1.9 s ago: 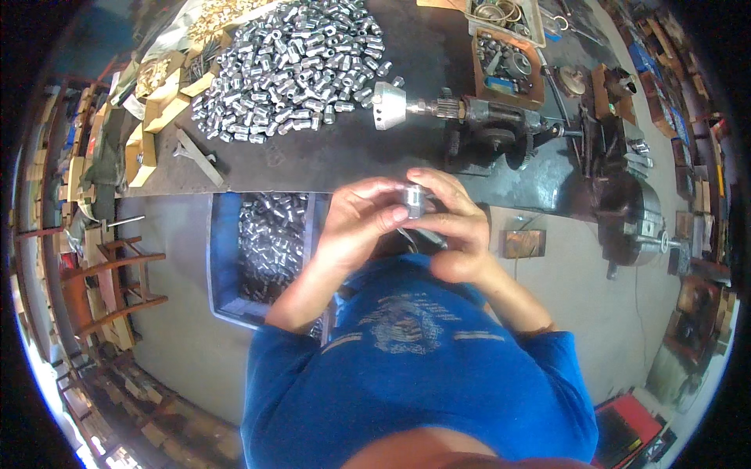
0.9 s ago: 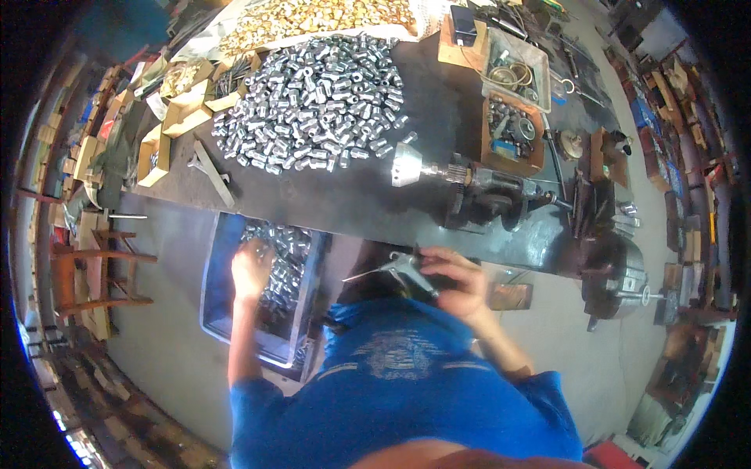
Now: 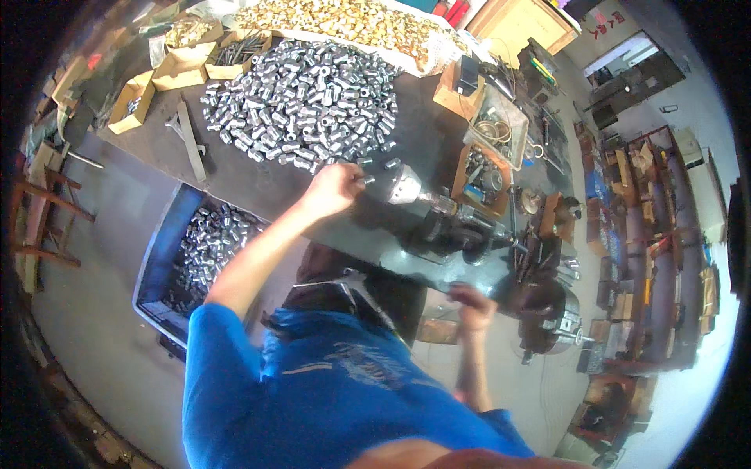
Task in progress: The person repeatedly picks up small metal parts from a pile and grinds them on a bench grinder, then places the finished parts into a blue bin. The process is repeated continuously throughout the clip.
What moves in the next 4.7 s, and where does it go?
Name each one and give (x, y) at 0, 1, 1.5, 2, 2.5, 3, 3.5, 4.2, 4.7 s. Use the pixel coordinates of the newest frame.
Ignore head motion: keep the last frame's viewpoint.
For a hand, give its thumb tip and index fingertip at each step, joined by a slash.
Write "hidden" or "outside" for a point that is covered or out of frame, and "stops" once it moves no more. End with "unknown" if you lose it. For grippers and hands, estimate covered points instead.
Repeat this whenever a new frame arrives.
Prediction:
small silver metal fitting: (366, 182) (388, 182) (384, 182) (388, 179) (391, 180) (392, 181) (391, 177) (359, 171) (347, 179)
left hand: (359, 189)/(358, 178) (388, 178)/(389, 179) (382, 174)/(381, 187) (382, 186)/(392, 176) (388, 184)/(395, 175) (392, 176)/(392, 183) (393, 162)/(380, 188) (344, 184)/(351, 166) (349, 203)/(340, 160)
right hand: (460, 311)/(454, 291) (551, 240)/(544, 234) (551, 241)/(542, 234) (542, 211)/(535, 207) (505, 255)/(498, 254) (539, 258)/(532, 252) (507, 226)/(500, 226) (500, 246)/(494, 243) (499, 244)/(493, 242)

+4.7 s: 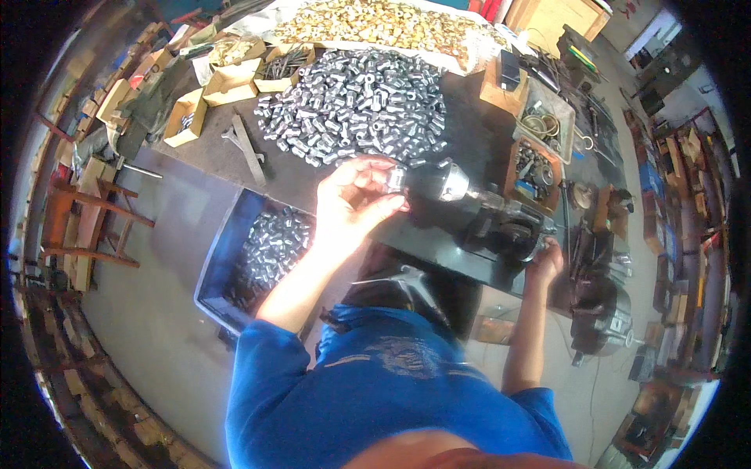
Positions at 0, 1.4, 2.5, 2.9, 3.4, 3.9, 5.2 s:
small silver metal fitting: hidden (416, 153) (440, 179) (444, 177) (444, 176) (437, 179) hidden
left hand: (400, 202)/(389, 162) (407, 172)/(411, 162) (438, 179)/(442, 176) (447, 176)/(448, 179) (448, 168)/(445, 177) (433, 164)/(438, 170) (279, 245)/(274, 232)
right hand: (553, 241)/(547, 239) (550, 241)/(543, 237) (592, 246)/(582, 245) (561, 208)/(554, 210) (565, 201)/(559, 200) (555, 246)/(548, 251) (552, 241)/(546, 239)

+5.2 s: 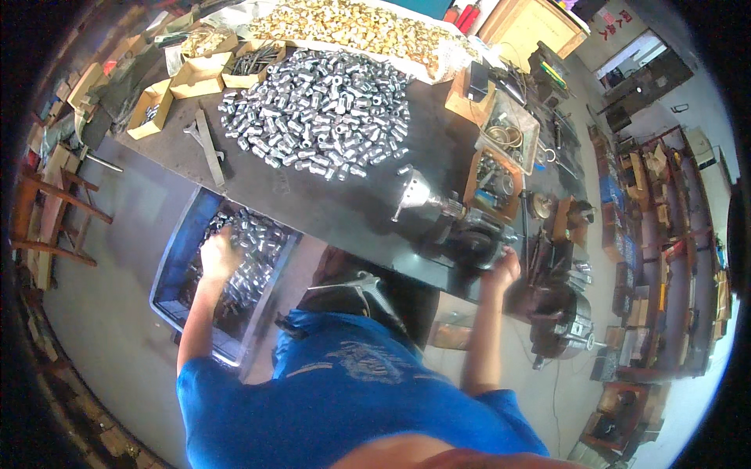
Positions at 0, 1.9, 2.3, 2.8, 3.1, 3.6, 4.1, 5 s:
small silver metal fitting: hidden (403, 184) (403, 185) (402, 185) (403, 185) (396, 185) (354, 179) (230, 242)
left hand: (236, 246)/(230, 233) (401, 188)/(408, 182) (402, 188)/(408, 181) (401, 190)/(408, 182) (404, 187)/(407, 180) (393, 186)/(397, 177) (334, 183)/(342, 173) (235, 245)/(235, 234)
right hand: (511, 249)/(505, 247) (538, 265)/(531, 264) (525, 217)/(517, 215) (515, 258)/(507, 257) (514, 231)/(509, 231) (543, 267)/(536, 266) (545, 215)/(537, 210) (509, 251)/(502, 248)

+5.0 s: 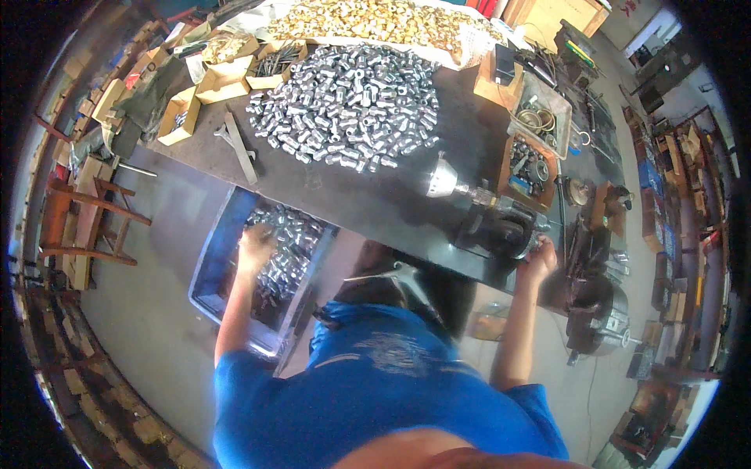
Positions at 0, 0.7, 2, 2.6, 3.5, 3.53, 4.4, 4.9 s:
small silver metal fitting: hidden (395, 170) (430, 175) (435, 174) (414, 166) (408, 162) (368, 198) (301, 215)
hand-cranked spindle with silver chuck: (442, 179) (442, 179) (445, 180) (459, 178) (446, 178) stops
left hand: (272, 239)/(271, 229) (390, 175)/(388, 162) (427, 176)/(431, 172) (436, 175)/(442, 171) (401, 163)/(407, 159) (397, 166)/(401, 161) (379, 223)/(363, 182) (316, 220)/(299, 208)
right hand: (546, 239)/(539, 236) (546, 241)/(540, 237) (594, 219)/(586, 215) (556, 208)/(548, 206) (563, 195)/(555, 196) (570, 197)/(562, 197) (549, 237)/(543, 232) (547, 239)/(542, 236)

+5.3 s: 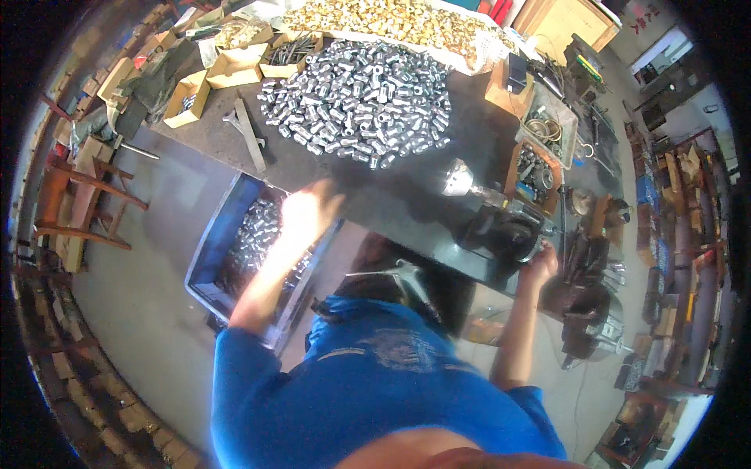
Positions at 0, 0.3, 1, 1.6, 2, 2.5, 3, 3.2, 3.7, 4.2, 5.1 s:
small silver metal fitting: hidden (388, 157) (446, 173) (444, 174) (444, 175) (445, 175) (441, 173) (437, 175) (409, 166) (379, 172) hidden
metal air blow gun: (405, 271) (405, 271) (405, 271) (405, 271) (405, 271) (405, 271) (405, 271) (405, 271) (405, 271) (405, 271) (452, 291)
left hand: (340, 198)/(330, 185) (390, 171)/(382, 166) (443, 172)/(446, 168) (444, 163)/(445, 172) (440, 180)/(447, 171) (443, 178)/(449, 171) (444, 154)/(433, 181) (437, 153)/(424, 183) (389, 165)/(402, 164) (384, 185)/(366, 175) (380, 158)/(375, 128)
right hand: (549, 246)/(543, 241) (548, 244)/(543, 241) (553, 252)/(546, 250) (557, 259)/(549, 259) (593, 236)/(583, 236) (550, 234)/(542, 229) (591, 228)/(587, 221) (573, 270)/(562, 267) (591, 234)/(585, 228) (473, 305)/(472, 285) (442, 318)/(433, 303)

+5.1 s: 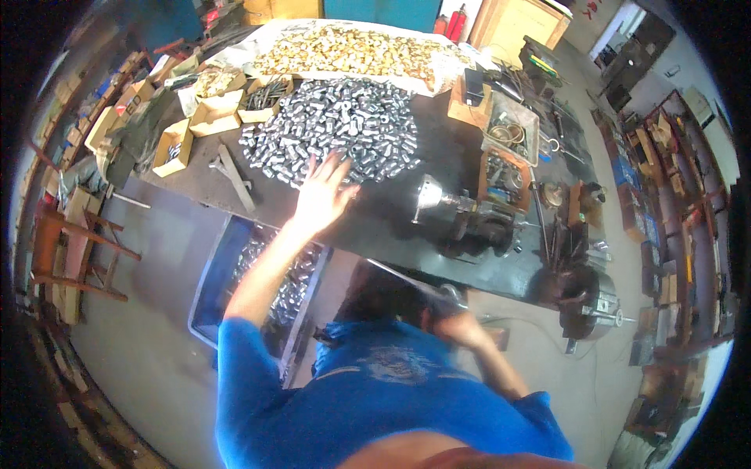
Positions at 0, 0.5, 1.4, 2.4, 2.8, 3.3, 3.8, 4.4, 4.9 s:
metal air blow gun: (441, 299) (481, 309) (457, 122) (466, 123) (454, 123) (442, 126) (462, 127) (465, 156) (443, 154)
pile of silver metal fittings: (332, 130) (346, 129) (361, 131) (366, 130) (357, 135) (362, 127) (357, 134) (363, 135) (356, 131)
left hand: (356, 188)/(348, 161) (404, 156)/(401, 129) (416, 159)/(412, 139) (416, 154)/(414, 134) (421, 175)/(411, 150) (392, 197)/(388, 175) (423, 186)/(413, 159) (411, 220)/(403, 191) (390, 210)/(383, 181)
right hand: (437, 326)/(426, 313) (457, 330)/(456, 323) (468, 138)/(475, 145) (479, 140)/(485, 146) (467, 137)/(469, 140) (454, 140)/(460, 141) (477, 140)/(479, 144) (487, 171)/(474, 171) (465, 169)/(473, 171)

